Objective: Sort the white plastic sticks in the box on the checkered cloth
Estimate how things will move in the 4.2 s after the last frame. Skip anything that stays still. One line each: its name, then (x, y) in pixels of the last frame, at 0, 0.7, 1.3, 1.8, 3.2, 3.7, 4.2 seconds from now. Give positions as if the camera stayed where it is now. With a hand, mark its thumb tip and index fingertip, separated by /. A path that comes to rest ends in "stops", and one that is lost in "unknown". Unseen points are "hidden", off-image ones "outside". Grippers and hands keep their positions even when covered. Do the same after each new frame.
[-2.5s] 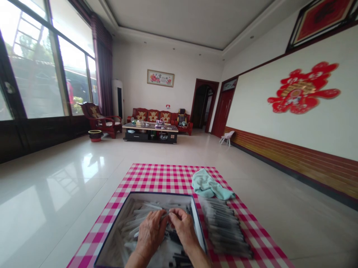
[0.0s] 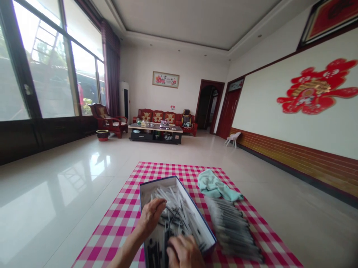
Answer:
shallow blue cardboard box of pen parts: hidden (169, 218) (169, 207) stops
translucent white plastic pen: hidden hidden (172, 212) (171, 213) (166, 212) (167, 205) (168, 206)
left hand: (164, 203)/(167, 203) (163, 208)/(167, 207) (171, 215)/(176, 214) (169, 218)/(172, 212) (172, 212)/(174, 216) (173, 204)/(175, 207) (172, 205)/(175, 209)

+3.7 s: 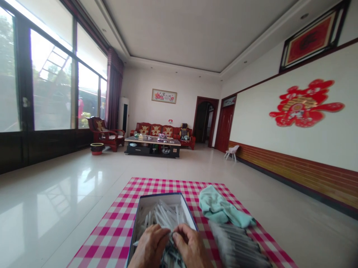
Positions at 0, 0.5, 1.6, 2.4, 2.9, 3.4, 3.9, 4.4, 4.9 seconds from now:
translucent white plastic pen: (161, 237) (162, 238) (163, 238) (163, 237) (155, 227) (153, 222) (167, 243) (166, 238) (168, 239)
left hand: (168, 234)/(171, 239) (167, 236)/(171, 243) (168, 238)/(172, 244) (168, 238)/(173, 244) (162, 226)/(163, 227) (158, 221)/(161, 218) (166, 245)/(173, 243) (165, 240)/(172, 241) (167, 243)/(172, 236)

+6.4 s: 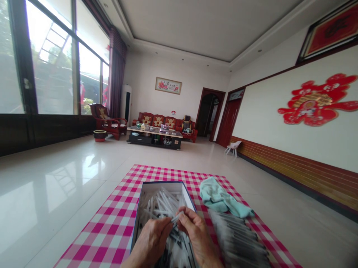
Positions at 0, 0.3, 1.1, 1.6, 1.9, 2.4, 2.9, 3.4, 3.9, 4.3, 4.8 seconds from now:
translucent white plastic pen: (172, 220) (173, 220) (174, 215) (193, 202) (222, 209) hidden hidden hidden hidden hidden hidden
translucent white plastic pen barrel: hidden hidden hidden hidden hidden hidden hidden hidden hidden (184, 212) (175, 218)
left hand: (171, 222)/(170, 237) (169, 222)/(172, 231) (165, 222)/(173, 217) (168, 226)/(172, 204) (168, 226)/(174, 213) (168, 222)/(173, 215) (164, 221)/(169, 221) (164, 221)/(169, 221) (164, 221)/(170, 221) (168, 219)/(174, 212) (169, 222)/(177, 214)
right hand: (179, 213)/(179, 210) (180, 213)/(179, 209) (180, 212)/(178, 205) (194, 198)/(190, 195) (228, 208)/(219, 208) (228, 213)/(218, 211) unknown

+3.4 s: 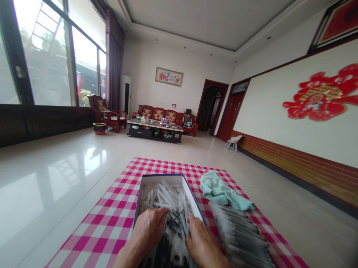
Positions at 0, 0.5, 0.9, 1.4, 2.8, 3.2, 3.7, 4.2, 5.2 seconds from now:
translucent white plastic pen barrel: hidden hidden (185, 206) (176, 211) (159, 203) (160, 202) (165, 207) (171, 220) (165, 211)
thin black ink refill: hidden hidden hidden hidden (174, 233) (190, 207) (190, 200) (188, 210) hidden
left hand: (164, 214)/(170, 214) (165, 214)/(171, 214) (168, 213)/(174, 205) (170, 216)/(178, 208) (164, 202)/(164, 196) (164, 202)/(165, 197) (165, 213)/(171, 208) (172, 222)/(178, 220) (169, 212)/(173, 215)

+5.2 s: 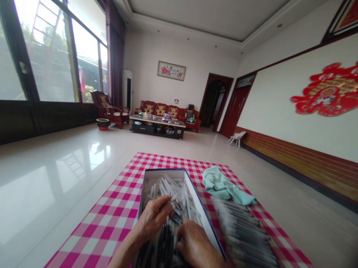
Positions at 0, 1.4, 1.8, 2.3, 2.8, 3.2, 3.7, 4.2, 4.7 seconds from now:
translucent white plastic pen barrel: (168, 203) (174, 208) (174, 209) (175, 213) stops
left hand: (172, 205)/(176, 207) (175, 211)/(181, 205) (176, 211)/(175, 223) (177, 216)/(171, 228) (176, 216)/(170, 227) (176, 218)/(169, 228) stops
right hand: (186, 246)/(179, 239) (184, 203)/(182, 200) (184, 204)/(181, 201) (186, 202)/(188, 215) (186, 204)/(186, 213) (188, 200)/(188, 218) (186, 203)/(186, 218) (187, 205)/(188, 218) (185, 205)/(188, 221)

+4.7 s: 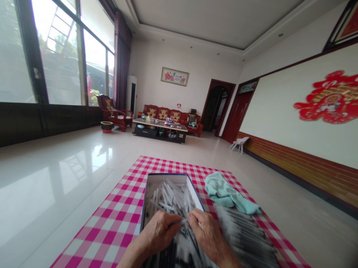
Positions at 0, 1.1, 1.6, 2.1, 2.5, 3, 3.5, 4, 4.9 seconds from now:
translucent white plastic pen barrel: (180, 222) (164, 205) (171, 206) (173, 209) (178, 217) (180, 216) (179, 216) (180, 217) (205, 199)
left hand: (180, 225)/(172, 235) (166, 196)/(169, 202) (173, 209)/(173, 220) (174, 213)/(175, 223) (180, 220)/(178, 233) (180, 221)/(178, 233) (181, 220)/(178, 233) (180, 219)/(172, 233) (179, 216)/(179, 198)
right hand: (189, 211)/(191, 228) (176, 226)/(172, 239) (184, 251)/(182, 244) (186, 230)/(182, 228) (191, 218)/(190, 214) (193, 205)/(192, 203) (188, 209)/(187, 206) (186, 210)/(185, 209) (212, 191)/(210, 186)

